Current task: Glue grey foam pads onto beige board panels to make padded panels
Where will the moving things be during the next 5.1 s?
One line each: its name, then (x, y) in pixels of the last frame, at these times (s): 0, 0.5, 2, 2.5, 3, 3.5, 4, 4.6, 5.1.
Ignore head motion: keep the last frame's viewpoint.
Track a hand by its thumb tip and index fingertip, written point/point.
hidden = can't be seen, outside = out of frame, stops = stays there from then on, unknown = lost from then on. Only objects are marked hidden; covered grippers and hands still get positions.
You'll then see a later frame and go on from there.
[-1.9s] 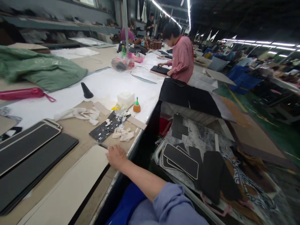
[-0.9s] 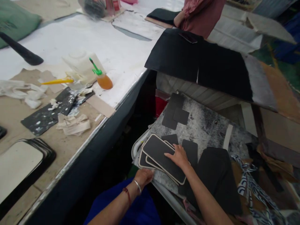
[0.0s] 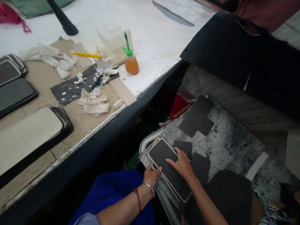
stack of grey padded panels with beige edges: (170, 169) (177, 170) hidden hidden hidden hidden hidden hidden hidden
left hand: (162, 168)/(157, 165) (171, 168)/(167, 164) unknown
right hand: (169, 159)/(175, 148) (180, 164)/(184, 155) unknown

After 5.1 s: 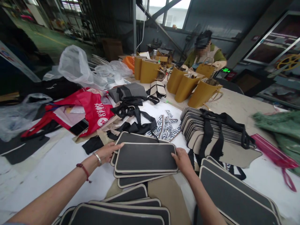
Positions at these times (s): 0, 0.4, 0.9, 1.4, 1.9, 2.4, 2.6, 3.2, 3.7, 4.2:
stack of grey padded panels with beige edges: (146, 158) (147, 162) (148, 168) (149, 166) (157, 165) (154, 163) (156, 182) outside outside outside
stack of grey padded panels with beige edges: (117, 214) (117, 214) (117, 214) (117, 214) (117, 214) (117, 214) (117, 214) (117, 214) (117, 214) outside
left hand: (126, 145)/(123, 148) (129, 153)/(126, 148) (126, 161)/(123, 148) (121, 170)/(118, 158) (132, 167)/(142, 145) (135, 156)/(134, 150) (121, 172)/(121, 160) outside/(94, 214) outside/(95, 218) outside
right hand: (173, 154)/(174, 155) (171, 151)/(175, 152) (176, 159)/(181, 156) (181, 174)/(183, 169) (182, 182)/(180, 174) (174, 175)/(175, 169) (179, 198)/(181, 189) outside outside outside

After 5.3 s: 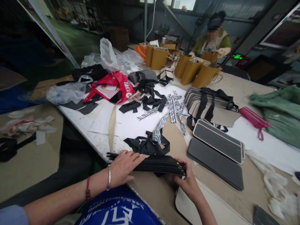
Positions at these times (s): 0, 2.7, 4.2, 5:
stack of grey padded panels with beige edges: (150, 162) (136, 115) stops
stack of beige board panels: (209, 206) (205, 213) (194, 193) hidden
left hand: (134, 178)/(146, 158) (152, 158)/(148, 158) (204, 187)/(192, 181) unknown
right hand: (177, 174)/(179, 162) outside outside outside

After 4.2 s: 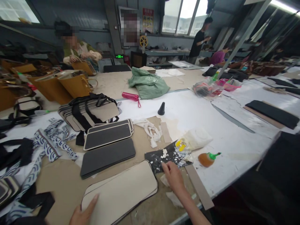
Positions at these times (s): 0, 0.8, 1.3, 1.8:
yellow-handled glue brush: (181, 145) (189, 138) (191, 152) (194, 171)
right hand: (164, 163)/(166, 169) (189, 138)/(190, 144) unknown

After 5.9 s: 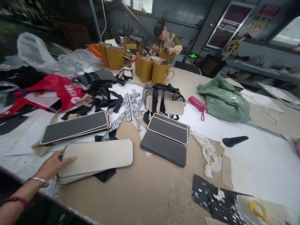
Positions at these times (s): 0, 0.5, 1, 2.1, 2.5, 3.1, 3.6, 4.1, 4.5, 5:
stack of grey foam pads: (164, 148) (163, 148) (162, 160) (162, 187) (163, 188) (170, 189) stops
yellow-handled glue brush: (257, 211) (257, 211) (257, 211) (287, 222) (279, 223) (218, 201) (169, 184) (186, 189) (222, 216) (158, 201)
left hand: (74, 155)/(68, 152) (149, 140)/(144, 136) (149, 147)/(147, 148) (146, 172)/(142, 171) (146, 172)/(141, 170) (150, 181)/(150, 176) (142, 203)/(148, 196) (141, 195)/(149, 196) (141, 195)/(149, 197) (139, 181)/(142, 179)

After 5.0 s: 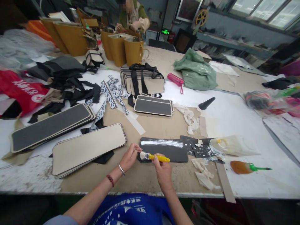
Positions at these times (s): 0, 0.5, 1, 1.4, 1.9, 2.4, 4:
yellow-handled glue brush: (155, 157) (206, 164) (175, 158) (156, 146) (153, 148) (200, 155) (201, 148)
left hand: (137, 151)/(139, 149) (138, 155)/(142, 152) (140, 156)/(140, 152) (140, 157)/(140, 153) (137, 158)/(140, 152) (138, 157)/(140, 150) (141, 152)/(140, 155)
right hand: (156, 157)/(154, 157) (204, 163)/(201, 167) (175, 161)/(173, 156) (157, 145)/(156, 144) (154, 148)/(153, 147) (200, 154)/(198, 155) (198, 148)/(195, 149)

